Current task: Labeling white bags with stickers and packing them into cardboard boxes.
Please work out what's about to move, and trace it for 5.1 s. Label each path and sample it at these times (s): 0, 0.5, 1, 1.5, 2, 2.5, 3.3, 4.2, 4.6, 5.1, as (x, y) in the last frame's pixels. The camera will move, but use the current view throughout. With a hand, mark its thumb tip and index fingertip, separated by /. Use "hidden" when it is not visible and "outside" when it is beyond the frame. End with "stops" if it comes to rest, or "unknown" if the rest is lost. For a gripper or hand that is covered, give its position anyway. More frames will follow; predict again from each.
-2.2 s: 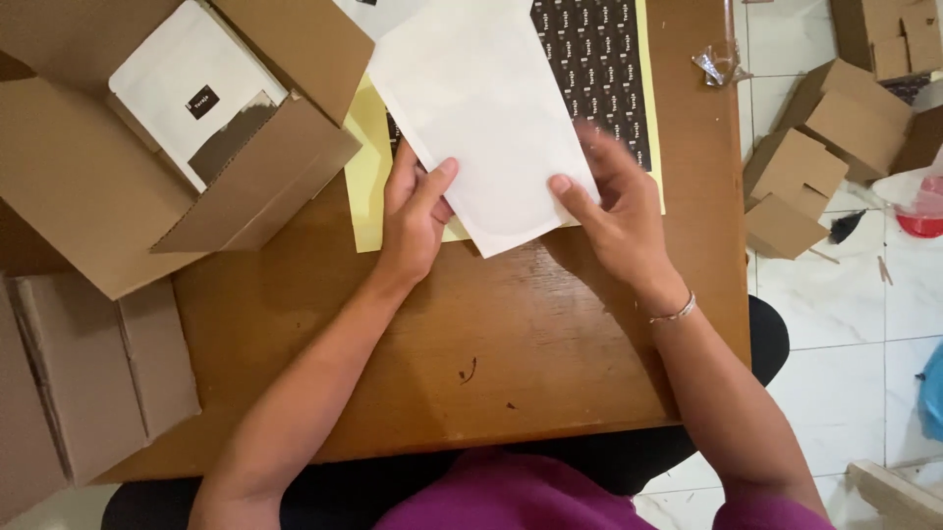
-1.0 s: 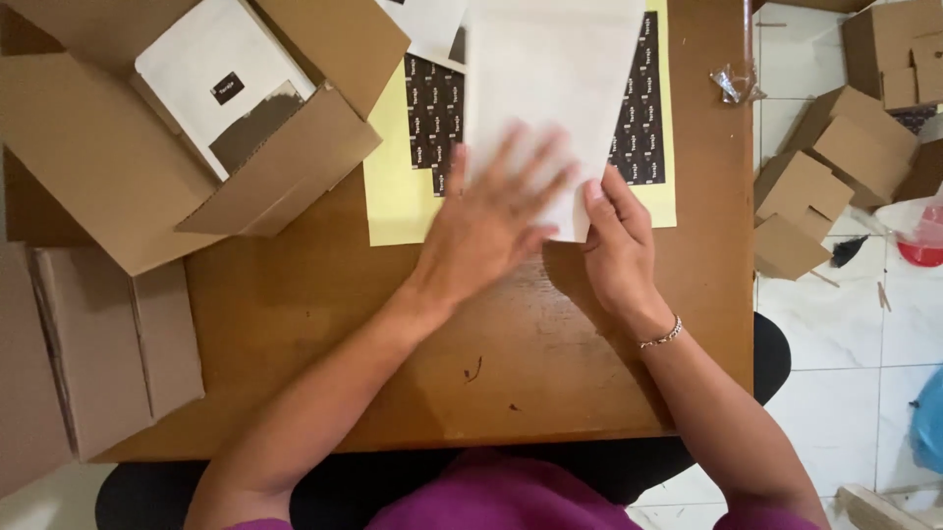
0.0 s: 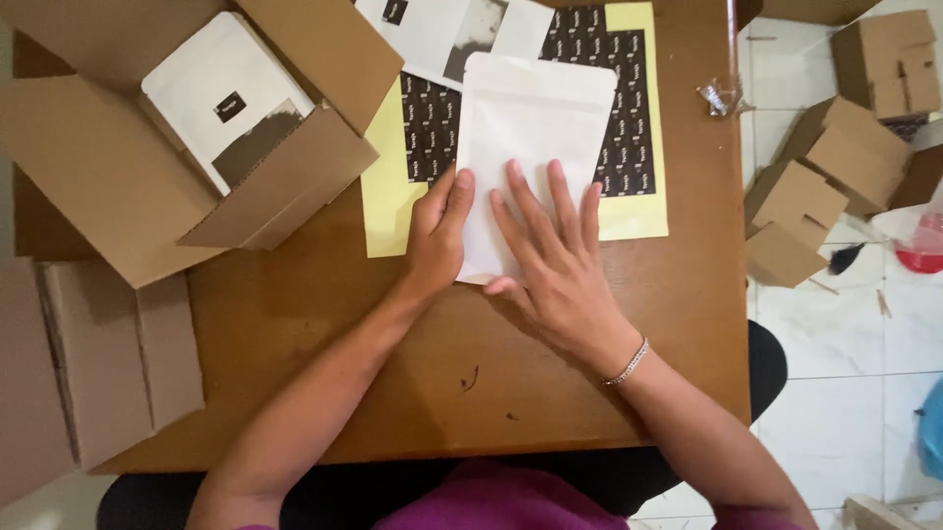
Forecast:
white pouch with window and black sticker: (528, 165) (529, 168) (526, 172) (524, 171) (517, 171) (524, 235) (529, 258) (525, 275) stops
left hand: (467, 173)/(494, 180) (472, 175)/(483, 205) (470, 177)/(497, 185) (467, 182)/(500, 175) (523, 203)/(487, 140) (489, 193)/(447, 133) (483, 190)/(501, 215) (492, 209)/(481, 246) stops
right hand: (486, 293)/(492, 194) (484, 263)/(496, 189) (505, 244)/(506, 177) (557, 196)/(594, 128) (600, 208)/(551, 165) (596, 196)/(584, 168) (574, 189)/(568, 214) (546, 203)/(552, 234) (552, 200)/(553, 235) (578, 212)/(570, 237)

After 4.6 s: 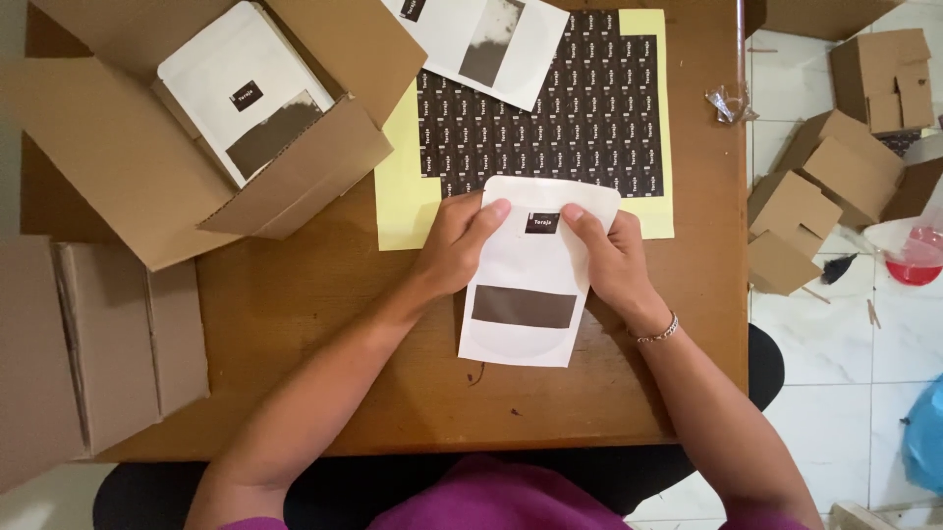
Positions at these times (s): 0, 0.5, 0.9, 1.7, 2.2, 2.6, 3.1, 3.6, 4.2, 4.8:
left hand: (502, 202)/(488, 242) (505, 202)/(489, 241) (495, 205)/(492, 241) (498, 205)/(491, 241) (505, 207)/(494, 241) (496, 208)/(491, 242) (500, 211)/(488, 242) (511, 216)/(494, 243) (510, 212)/(503, 245) (535, 232)/(515, 233)
right hand: (563, 199)/(563, 234) (586, 212)/(578, 237) (607, 229)/(596, 244) (589, 223)/(581, 247) (572, 213)/(567, 244) (611, 235)/(596, 252) (590, 222)/(580, 249) (571, 213)/(578, 246) (556, 200)/(580, 239) (560, 218)/(575, 244)

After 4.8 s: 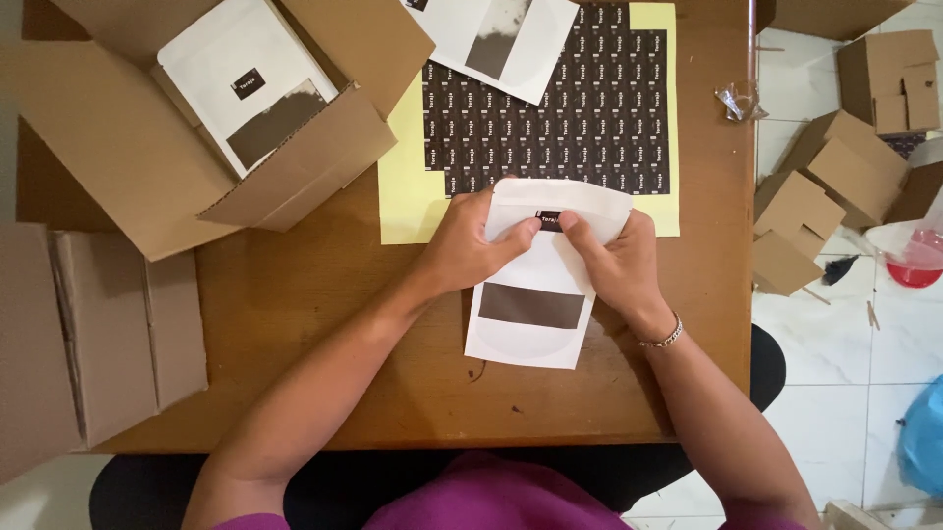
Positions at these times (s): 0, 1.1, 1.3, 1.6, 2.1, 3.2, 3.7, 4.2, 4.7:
right hand: (566, 215)/(580, 243) (570, 209)/(570, 228) (572, 208)/(571, 229) (558, 213)/(570, 222) stops

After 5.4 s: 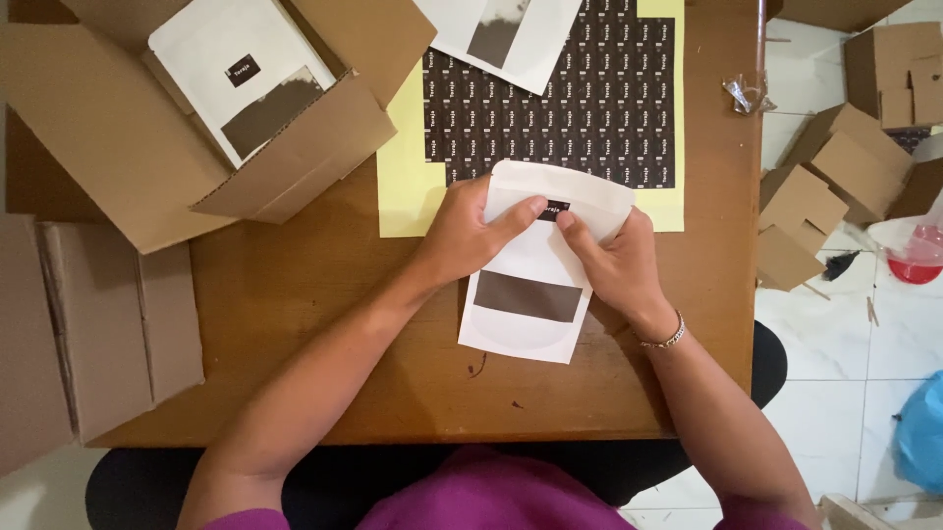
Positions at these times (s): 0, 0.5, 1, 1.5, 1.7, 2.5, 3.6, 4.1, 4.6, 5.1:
white pouch with window and black sticker: (539, 261) (539, 261) (534, 259) (535, 260) (536, 262) (544, 265) (545, 253) (544, 252) (563, 210) (598, 140)
left hand: (548, 198)/(526, 220) (530, 194)/(507, 223) (499, 185)/(501, 218) (509, 186)/(501, 220) (509, 190)/(500, 221) (512, 196)/(502, 228) (506, 182)/(511, 217) (497, 182)/(509, 208) (530, 201)/(539, 182) (548, 215)/(553, 195)
right hand: (564, 212)/(567, 220) (594, 205)/(582, 231) (614, 215)/(593, 236) (601, 213)/(582, 232) (599, 207)/(576, 227) (577, 206)/(581, 236) (592, 180)/(595, 187) (606, 199)/(595, 194) (629, 159)/(613, 140) (613, 171)/(603, 172)

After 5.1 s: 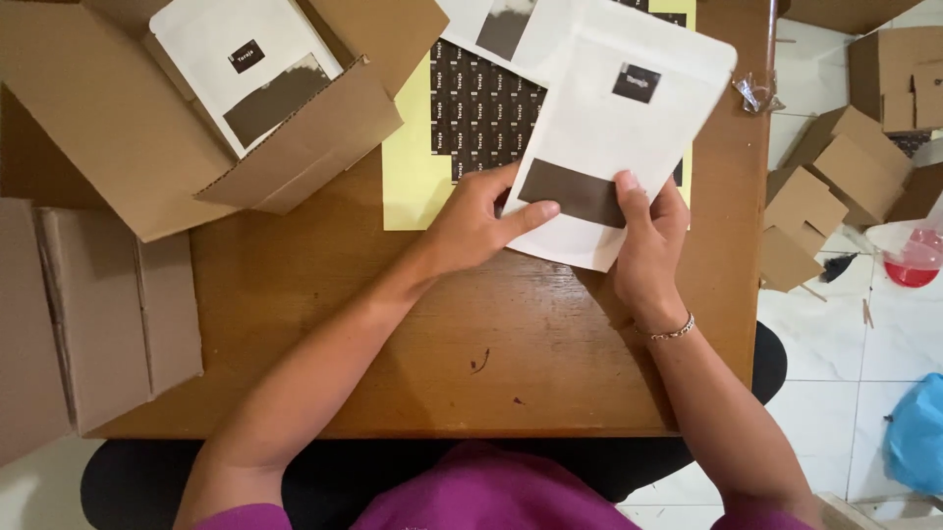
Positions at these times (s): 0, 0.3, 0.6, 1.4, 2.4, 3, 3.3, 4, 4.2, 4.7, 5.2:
white pouch with window and black sticker: (610, 135) (594, 107) (598, 112) (578, 80) (634, 102) (644, 96) (632, 89) (670, 93) (689, 102) (684, 89) (648, 163)
left hand: (558, 210)/(563, 191) (545, 177)/(550, 172) (528, 191)/(532, 191) (543, 182)/(535, 168) (552, 186)/(540, 175) (556, 187)/(546, 174) (547, 182)/(545, 179) (559, 212)/(549, 190) (553, 198)/(546, 189) (538, 187)/(536, 177) (551, 196)/(549, 184)
right hand: (624, 167)/(613, 169) (584, 190)/(585, 204) (602, 187)/(588, 202) (573, 195)/(576, 194) (573, 199)/(582, 190) (583, 192)/(597, 170) (588, 188)/(603, 161) (614, 175)/(615, 166) (631, 180)/(623, 167) (594, 192)/(603, 172) (603, 178)/(635, 140)

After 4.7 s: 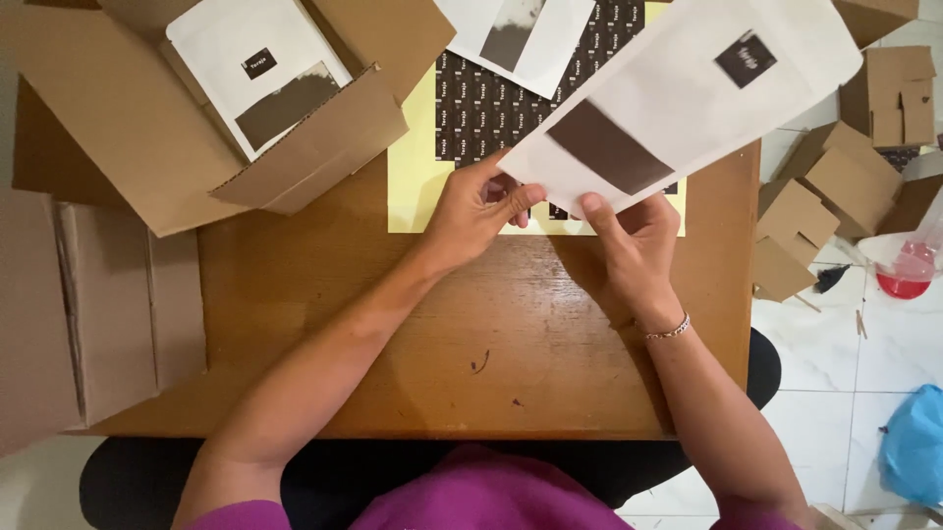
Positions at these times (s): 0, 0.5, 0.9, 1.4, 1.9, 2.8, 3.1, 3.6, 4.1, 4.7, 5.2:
white pouch with window and black sticker: (678, 100) (644, 170) (680, 158) (677, 123) (658, 124) (652, 105) (666, 147) (684, 167) (690, 164) (655, 110) (638, 103)
left hand: (539, 192)/(536, 182) (551, 200)/(549, 189) (559, 206)/(553, 200) (551, 208)/(558, 187) (554, 236)/(558, 167) (546, 201)/(564, 166) (551, 209)/(589, 200) (560, 229)/(591, 224) (555, 219)/(555, 156) (555, 217)/(537, 137) (550, 216)/(523, 137)
right hand: (593, 197)/(601, 179) (601, 184)/(632, 148) (584, 228)/(570, 198) (642, 179)/(648, 177) (619, 169)/(629, 168) (608, 210)/(570, 165) (640, 244)/(596, 160) (588, 258)/(576, 174) (579, 261)/(588, 184) (609, 238)/(571, 183) (572, 213)/(565, 231)

